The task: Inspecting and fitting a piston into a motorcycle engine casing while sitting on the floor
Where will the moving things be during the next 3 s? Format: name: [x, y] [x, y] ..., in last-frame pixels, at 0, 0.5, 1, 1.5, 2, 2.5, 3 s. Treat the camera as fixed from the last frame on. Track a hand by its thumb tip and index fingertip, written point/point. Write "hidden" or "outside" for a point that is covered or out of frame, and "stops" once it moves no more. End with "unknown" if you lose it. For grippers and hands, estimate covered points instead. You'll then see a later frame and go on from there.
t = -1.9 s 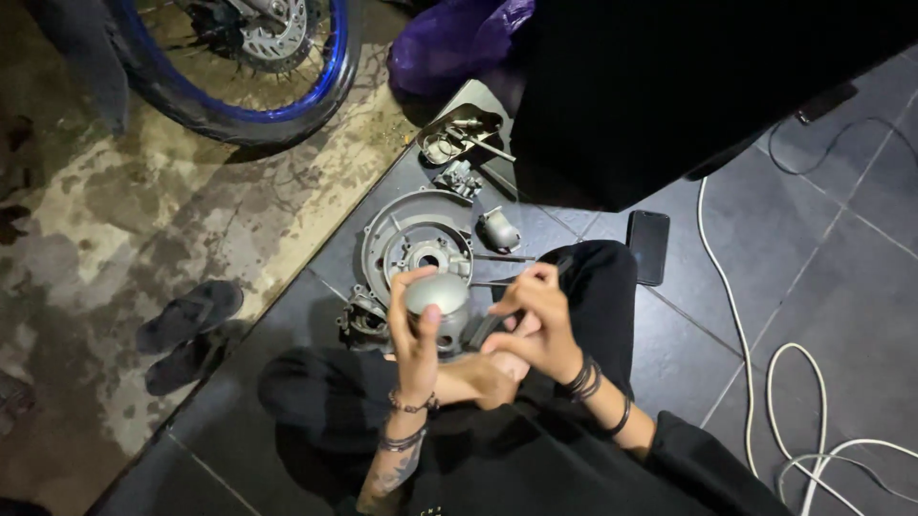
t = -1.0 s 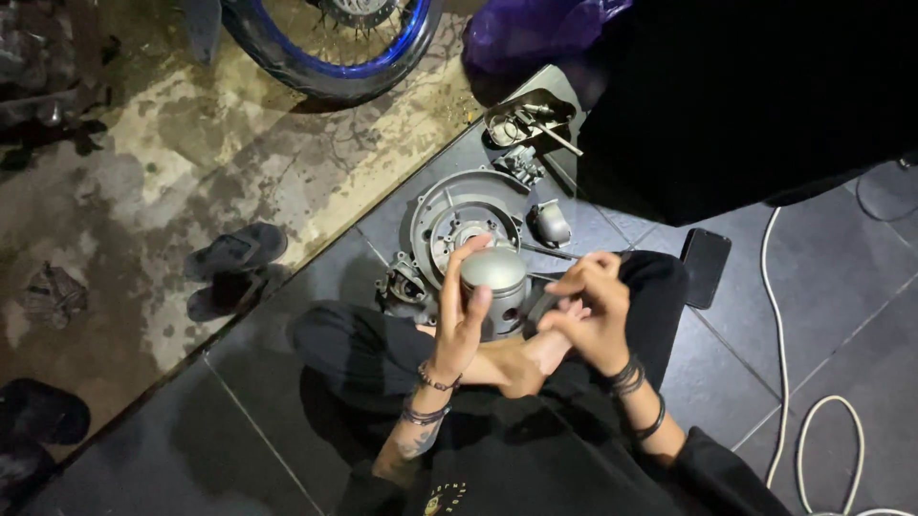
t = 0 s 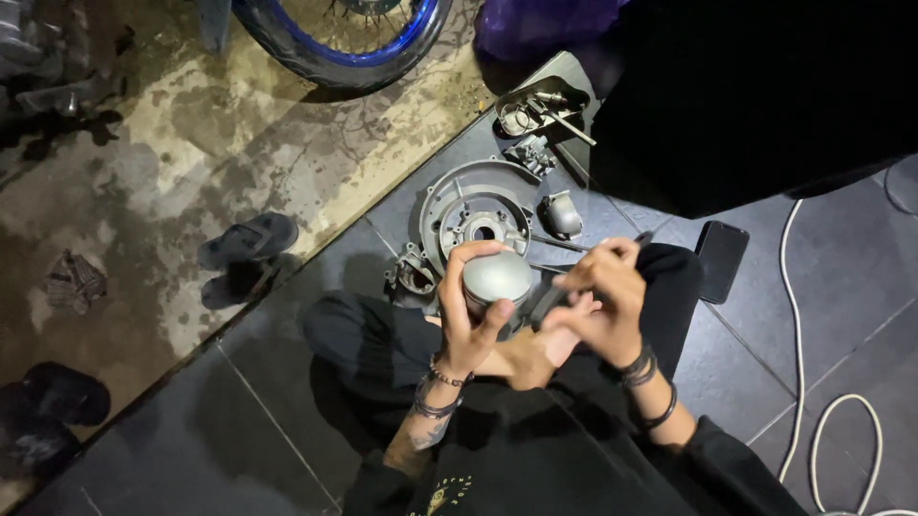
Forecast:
silver metal piston: [498, 288] [498, 288] [499, 289] [508, 292] [541, 292] stops
flat metal file with sandpaper: [585, 278] [577, 290] [586, 280] [574, 282] [565, 289] stops
left hand: [508, 306]/[498, 251] [501, 304]/[498, 252] [506, 305]/[499, 253] [488, 300]/[499, 244] [362, 430]/[307, 254] [572, 399]/[598, 309] [560, 402]/[604, 315]
right hand: [539, 330]/[556, 287] [529, 351]/[546, 304] [543, 325]/[563, 282] [607, 293]/[549, 267] [563, 294]/[546, 253] [562, 295]/[549, 255] [562, 285]/[554, 251]

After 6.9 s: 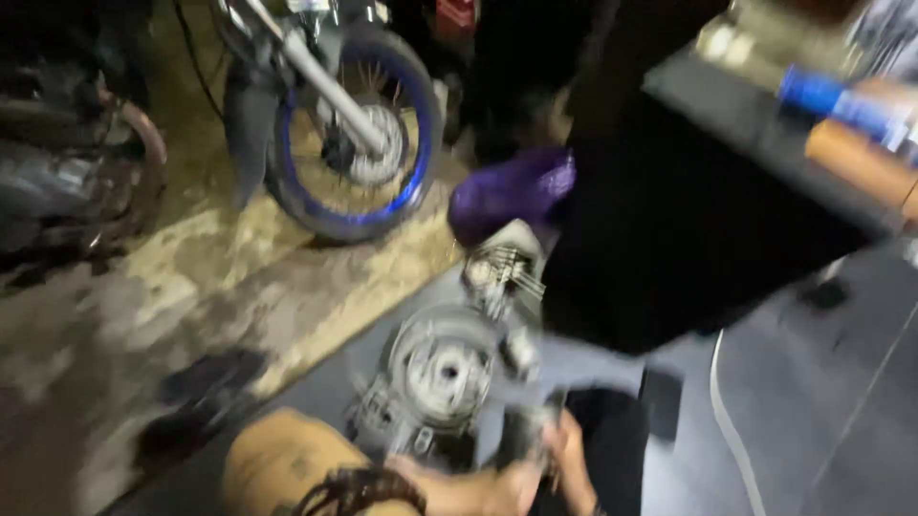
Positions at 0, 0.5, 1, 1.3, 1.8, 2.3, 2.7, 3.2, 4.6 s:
silver metal piston: [525, 436] [534, 433] [496, 426] [416, 450] [406, 445] [484, 439] [533, 481] [538, 482] [505, 456]
flat metal file with sandpaper: hidden [550, 420] [514, 412] [444, 434] [428, 443] [527, 461] [576, 490] [604, 476] [560, 451]
right hand: [545, 427]/[541, 404] [550, 424]/[544, 411] [506, 423]/[500, 397] [436, 467]/[426, 407] [441, 444]/[438, 431] [540, 468]/[533, 448] [585, 497]/[588, 468] [592, 495]/[598, 470] [522, 494]/[548, 462]

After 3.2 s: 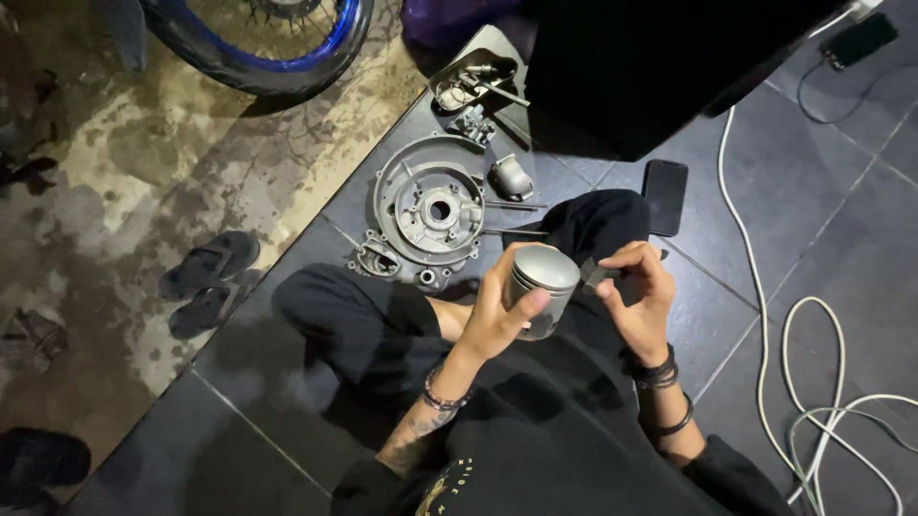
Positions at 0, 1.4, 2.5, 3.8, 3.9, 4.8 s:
silver metal piston: [541, 288] [505, 272] [507, 277] [483, 275] [479, 269] [484, 284]
flat metal file with sandpaper: [608, 271] [561, 256] [549, 257] [538, 253] [543, 249] [538, 257]
left hand: [549, 298]/[553, 254] [520, 296]/[511, 234] [518, 298]/[515, 238] [500, 291]/[486, 233] [499, 288]/[484, 226] [501, 288]/[482, 244]
right hand: [597, 290]/[602, 268] [527, 302]/[550, 270] [524, 296]/[552, 263] [517, 288]/[530, 256] [514, 299]/[527, 263] [518, 274]/[528, 252]

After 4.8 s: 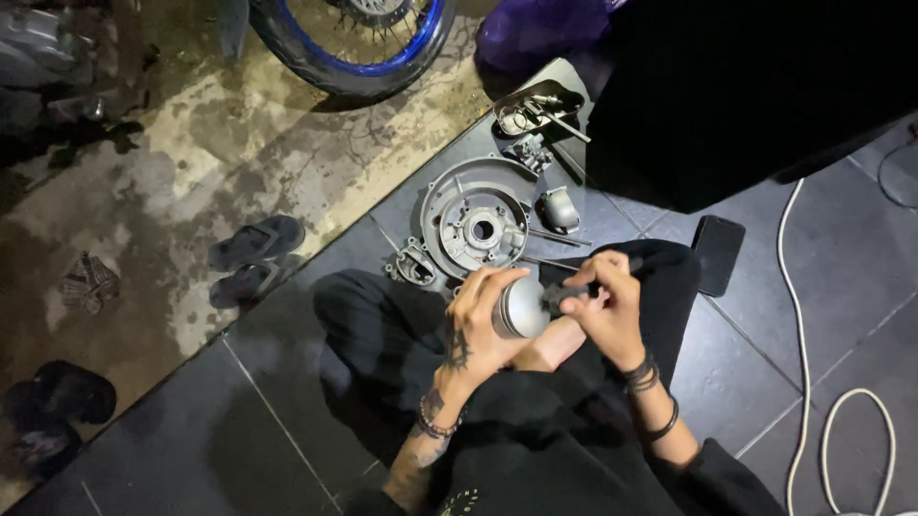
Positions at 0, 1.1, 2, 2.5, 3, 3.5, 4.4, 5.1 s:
silver metal piston: [521, 310] [511, 293] [529, 310] [489, 263] [488, 273] [485, 269] [469, 277] [489, 292]
flat metal file with sandpaper: [578, 292] [570, 269] [580, 267] [560, 279] [549, 289] [532, 293] [527, 294] [535, 337]
left hand: [536, 316]/[526, 271] [530, 302]/[516, 262] [543, 306]/[531, 276] [526, 278]/[478, 231] [468, 264]/[496, 239] [476, 263]/[499, 238] [453, 276]/[466, 241] [460, 283]/[477, 250]
right hand: [556, 305]/[568, 285] [532, 287]/[550, 277] [534, 294]/[558, 279] [552, 280]/[554, 269] [556, 293]/[557, 279] [537, 296]/[537, 287] [529, 307]/[529, 296] [543, 346]/[542, 333]

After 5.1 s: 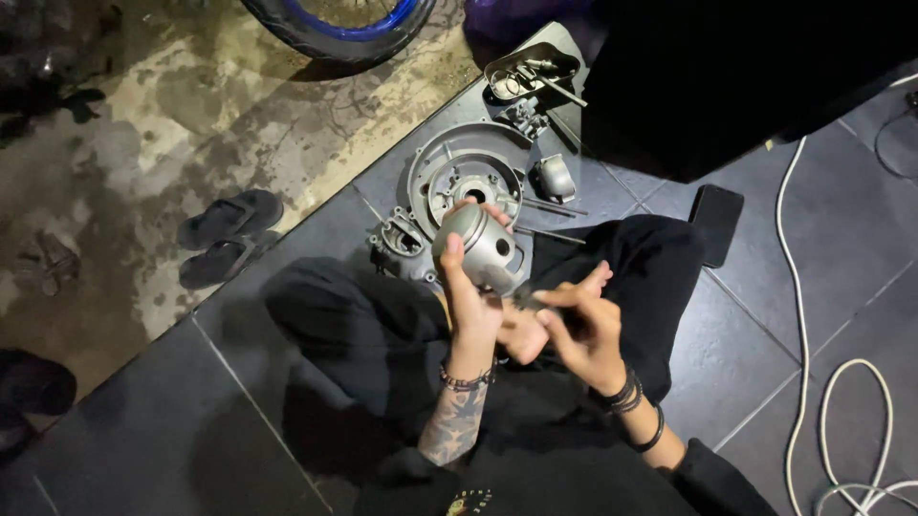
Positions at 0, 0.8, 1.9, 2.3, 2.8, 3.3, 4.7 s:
silver metal piston: [480, 249] [527, 335] [437, 266] [449, 256] [451, 259] [471, 197] [508, 175]
flat metal file with sandpaper: [531, 301] [594, 388] [576, 198] [564, 199] [573, 186] [609, 154] [588, 187]
left hand: [449, 237]/[468, 205] [468, 349]/[494, 265] [447, 279]/[422, 244] [445, 231]/[436, 253] [448, 225]/[441, 243] [421, 174]/[476, 156] [480, 156]/[522, 139]
right hand: [540, 310]/[539, 296] [596, 400]/[602, 379] [575, 210]/[573, 194] [563, 211]/[560, 197] [577, 206]/[568, 183] [611, 160]/[615, 146] [520, 226]/[550, 201]

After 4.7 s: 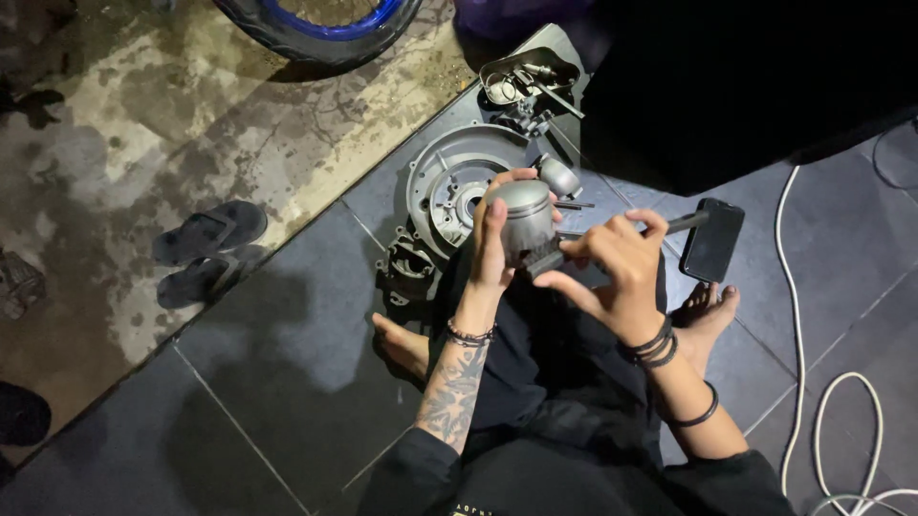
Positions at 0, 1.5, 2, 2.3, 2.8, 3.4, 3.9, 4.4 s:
silver metal piston: [522, 221] [525, 230] [520, 234] [538, 236] [532, 239] [532, 237] [520, 234] [525, 243]
flat metal file with sandpaper: [611, 241] [611, 253] [605, 261] [634, 231] [629, 237] [619, 246] [616, 240] [619, 227]
left hand: [493, 205]/[535, 179] [492, 206]/[539, 184] [481, 206]/[532, 187] [496, 213]/[545, 178] [510, 244]/[553, 196] [510, 239]/[554, 198] [485, 222]/[538, 192] [484, 221]/[540, 193]
right hand: [537, 280]/[569, 252] [540, 287]/[573, 260] [530, 296]/[565, 266] [556, 258]/[596, 233] [556, 275]/[590, 247] [541, 291]/[578, 260] [536, 283]/[572, 253] [542, 265]/[581, 239]

